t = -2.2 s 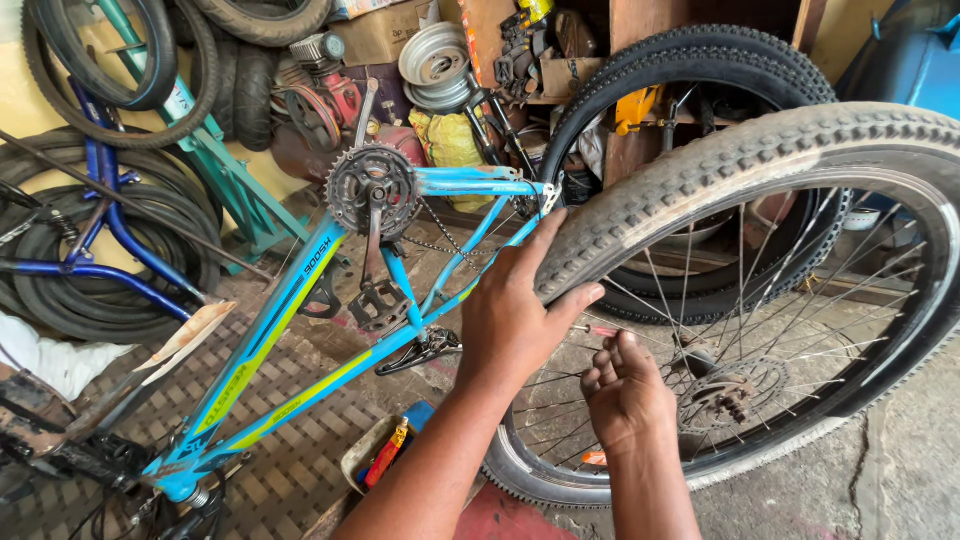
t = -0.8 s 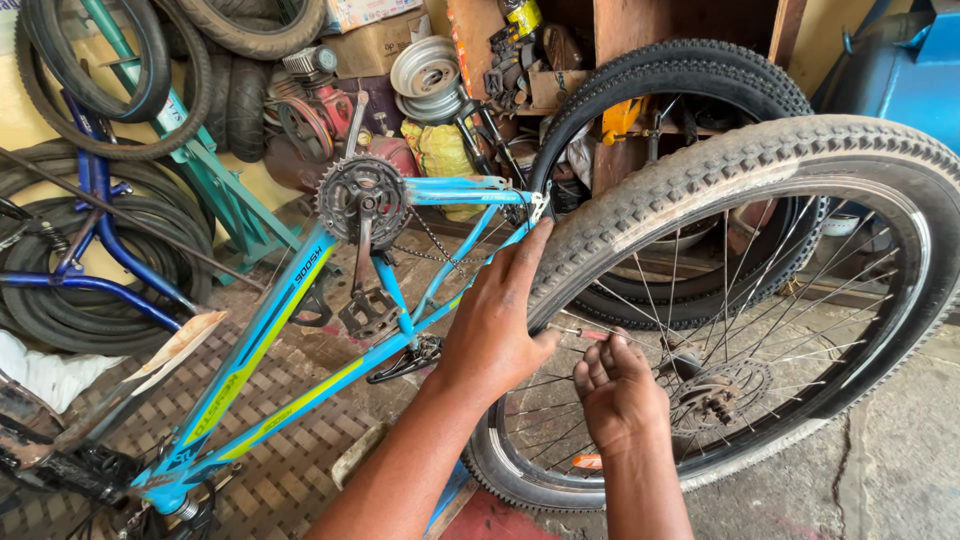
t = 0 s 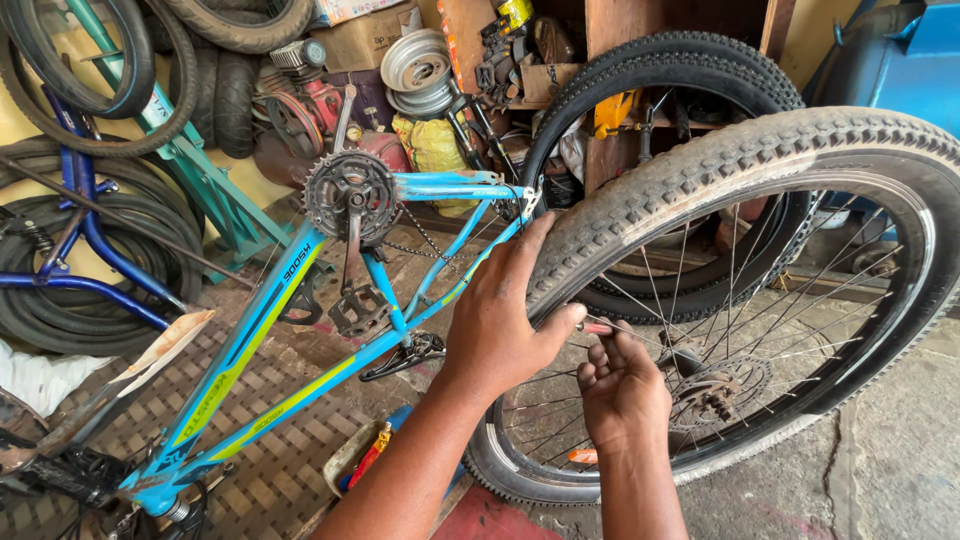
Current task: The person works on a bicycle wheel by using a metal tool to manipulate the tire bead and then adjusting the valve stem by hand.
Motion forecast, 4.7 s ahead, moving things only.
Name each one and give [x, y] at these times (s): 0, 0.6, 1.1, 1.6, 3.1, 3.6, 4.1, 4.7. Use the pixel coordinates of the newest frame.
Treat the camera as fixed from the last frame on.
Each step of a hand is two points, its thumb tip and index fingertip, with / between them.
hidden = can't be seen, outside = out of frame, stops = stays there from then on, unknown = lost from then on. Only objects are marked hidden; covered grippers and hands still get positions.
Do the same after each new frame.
bicycle wheel with dusty knobby tire: [713, 307] [714, 307] [715, 303] [719, 303] [720, 311] [727, 316] [664, 344] [503, 372]
small red-handled valve tool: [595, 327] [595, 327] [599, 330] [603, 330] [603, 331] [592, 277] [573, 189] [400, 235]
left hand: [578, 312]/[543, 213] [562, 307]/[546, 211] [565, 303]/[550, 209] [569, 303]/[558, 209] [569, 307]/[558, 211] [578, 304]/[562, 212] [499, 321]/[486, 282] [402, 303]/[397, 283]
right hand: [622, 339]/[623, 327] [624, 332]/[622, 328] [629, 335]/[625, 334] [630, 336]/[626, 332] [606, 330]/[623, 321] [618, 344]/[635, 342] [532, 241]/[602, 143] [387, 290]/[384, 208]

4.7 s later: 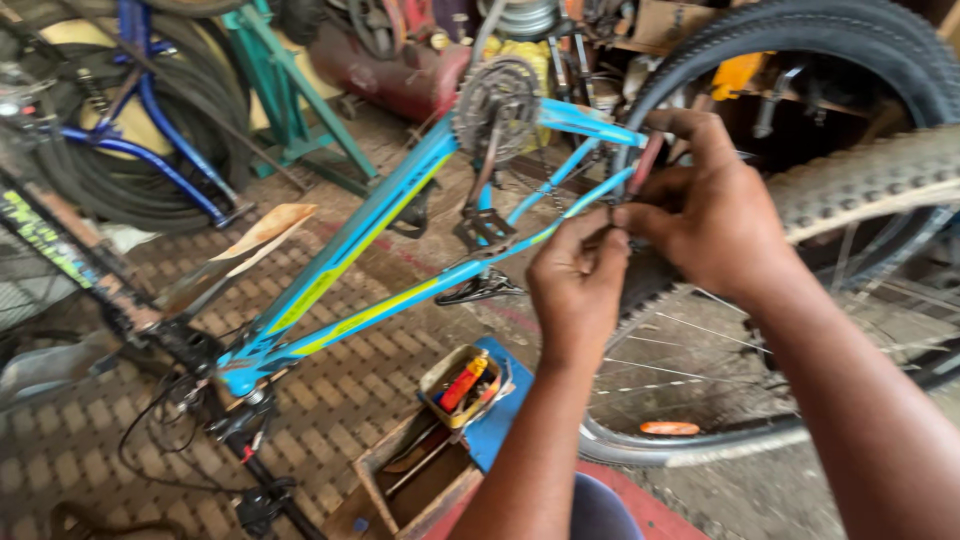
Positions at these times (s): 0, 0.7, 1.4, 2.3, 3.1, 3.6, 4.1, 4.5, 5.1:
bicycle wheel with dusty knobby tire: [750, 322] [722, 337] [725, 340] [750, 350] [951, 340] [930, 349] [940, 361] [922, 355] [909, 344]
small red-handled valve tool: [646, 159] [509, 396] stops
metal tire lever with bent end: hidden hidden hidden [470, 447] [944, 113] outside outside outside outside
left hand: [618, 232]/[613, 211] [495, 412]/[493, 416] [467, 431]/[458, 420] [461, 477]/[442, 480] [942, 285]/[853, 203] [868, 276]/[796, 222] outside/[953, 210] outside/[917, 217] outside/[907, 216]
right hand: [626, 215]/[655, 124] [735, 173]/[754, 153] [740, 171]/[759, 129] [723, 179]/[749, 135] outside/[913, 111] outside outside outside outside

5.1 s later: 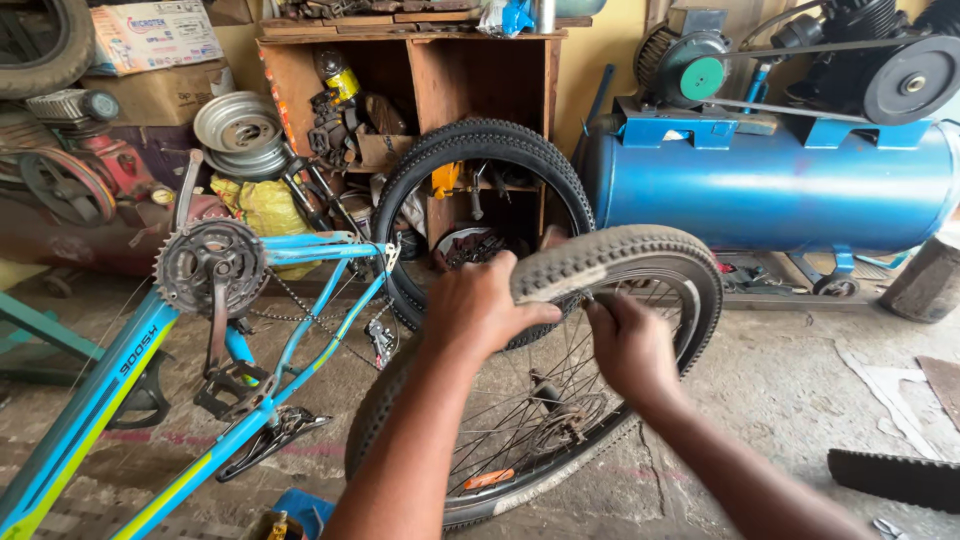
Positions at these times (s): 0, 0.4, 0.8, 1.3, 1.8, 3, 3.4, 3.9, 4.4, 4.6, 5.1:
bicycle wheel with dusty knobby tire: [537, 375] [542, 369] [544, 360] [566, 346] [618, 369] [522, 370] [501, 385] [501, 362] [506, 362] [496, 370] [524, 364]
metal tire lever with bent end: [590, 300] [584, 300] [594, 307] [605, 315] [617, 322] hidden [487, 362] [530, 333] [537, 331] [517, 341] [503, 350]
flat-tipped metal tire lever: hidden hidden hidden hidden hidden hidden hidden hidden outside outside [357, 403]
left hand: [558, 317]/[508, 287] [561, 314]/[509, 279] [583, 304]/[548, 233] [592, 281]/[579, 230] [639, 286]/[625, 240] [512, 251]/[512, 244] [503, 296]/[474, 261] [286, 532]/outside outside outside [335, 381]/[336, 377]
right hand: [596, 302]/[589, 302] [584, 310]/[568, 316] [565, 309]/[549, 325] [669, 336]/[661, 326] outside unknown

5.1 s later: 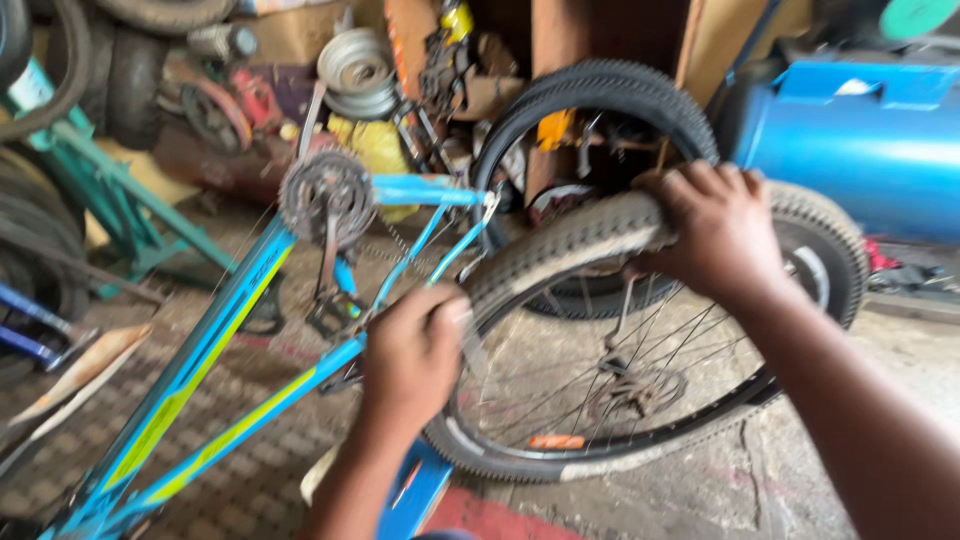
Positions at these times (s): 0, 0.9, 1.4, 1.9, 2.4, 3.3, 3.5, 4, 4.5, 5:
bicycle wheel with dusty knobby tire: [645, 330] [652, 334] [655, 324] [644, 327] [637, 329] [632, 328] [637, 329] [644, 321] [656, 307] [652, 315]
metal tire lever with bent end: [622, 312] [634, 301] [648, 281] [616, 314] [623, 303] [632, 316] [646, 322] [641, 298] [659, 360] hidden
flat-tipped metal tire lever: [471, 342] [655, 212] [675, 208] [655, 219] [879, 199] hidden hidden [727, 260] [714, 258] [712, 241]
left hand: [455, 316]/[454, 313] [666, 209]/[652, 199] [680, 209]/[659, 180] [673, 211]/[656, 172] [644, 272]/[643, 186] [649, 277]/[629, 213] [658, 281]/[642, 218] [650, 266]/[631, 204] [648, 263]/[635, 159] [635, 262]/[593, 182]
right hand: [634, 276]/[644, 183] [655, 249]/[689, 194] [670, 216]/[699, 184] [643, 268]/[652, 256] [824, 234]/[818, 233] [800, 229]/[805, 248] [807, 225]/[811, 234] [712, 282]/[695, 288] [731, 278]/[722, 273] [713, 240]/[706, 234]

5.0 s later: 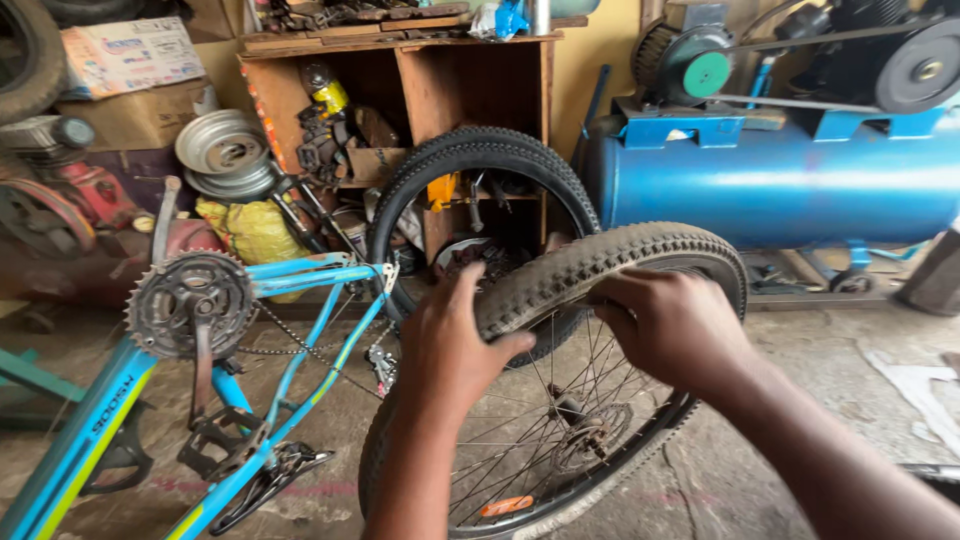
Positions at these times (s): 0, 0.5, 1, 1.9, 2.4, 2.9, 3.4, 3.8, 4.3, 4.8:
bicycle wheel with dusty knobby tire: [555, 387] [554, 402] [579, 391] [596, 381] [621, 375] [600, 371] [608, 381] [626, 364] [600, 402] [589, 411]
flat-tipped metal tire lever: [597, 305] [543, 325] [592, 315] [584, 322] [593, 329] [686, 320] [730, 350] [640, 310] [585, 329] [548, 331]
left hand: [531, 335]/[480, 260] [520, 353]/[478, 323] [518, 379]/[464, 309] [537, 357]/[487, 309] [515, 364]/[475, 318] [472, 360]/[438, 329] [476, 401]/[436, 353] [525, 373]/[480, 297] [508, 361]/[466, 325] [523, 363]/[478, 325]
right hand: [598, 305]/[591, 298] [573, 311]/[570, 314] [594, 333]/[583, 333] [596, 339]/[587, 324] [611, 349]/[607, 356] [686, 360]/[670, 366] [713, 363]/[697, 359] [646, 337]/[637, 341] [603, 331]/[602, 331] [587, 326]/[591, 335]

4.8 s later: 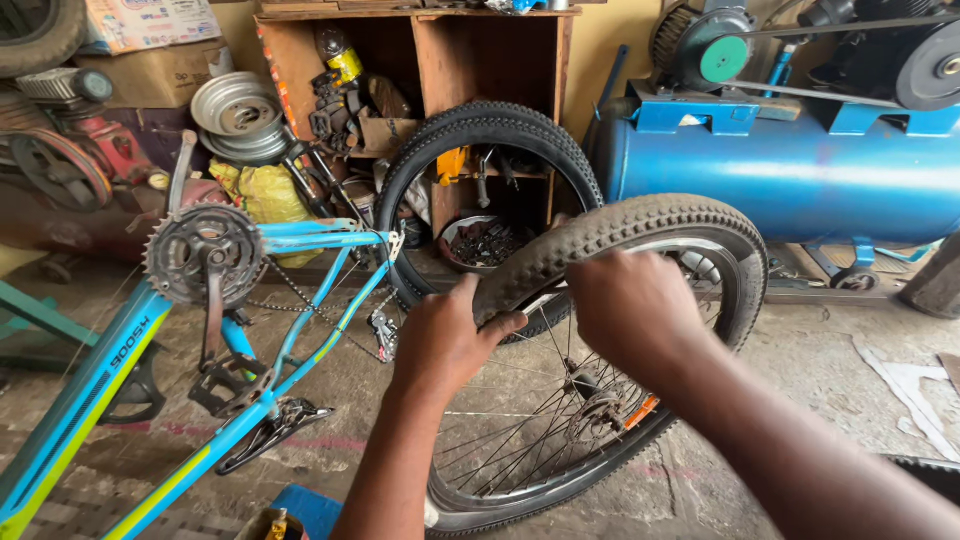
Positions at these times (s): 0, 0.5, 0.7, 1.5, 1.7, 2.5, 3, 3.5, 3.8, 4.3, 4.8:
bicycle wheel with dusty knobby tire: [588, 368] [573, 350] [580, 340] [596, 351] [598, 344] [592, 358] [603, 356] [608, 348] [600, 352] [577, 345] [615, 334]
flat-tipped metal tire lever: [552, 293] [546, 298] [554, 296] [697, 307] [738, 287] [527, 335] [487, 384] [604, 298] [662, 255] [687, 320] [673, 260]
left hand: [527, 320]/[484, 285] [510, 330]/[465, 277] [533, 308]/[481, 272] [493, 328]/[451, 295] [479, 319]/[447, 290] [501, 316]/[472, 292] [527, 317]/[483, 274] [518, 306]/[480, 271] [503, 318]/[472, 281] [463, 330]/[433, 296] [505, 325]/[464, 271]
right hand: [590, 287]/[593, 298] [569, 308]/[566, 309] [565, 301]/[564, 299] [697, 315]/[675, 315] [723, 304]/[705, 299] [547, 339]/[550, 337] [496, 395]/[497, 384] [499, 373]/[494, 367] [654, 268]/[643, 272] [696, 300]/[683, 299] [674, 271]/[658, 266]

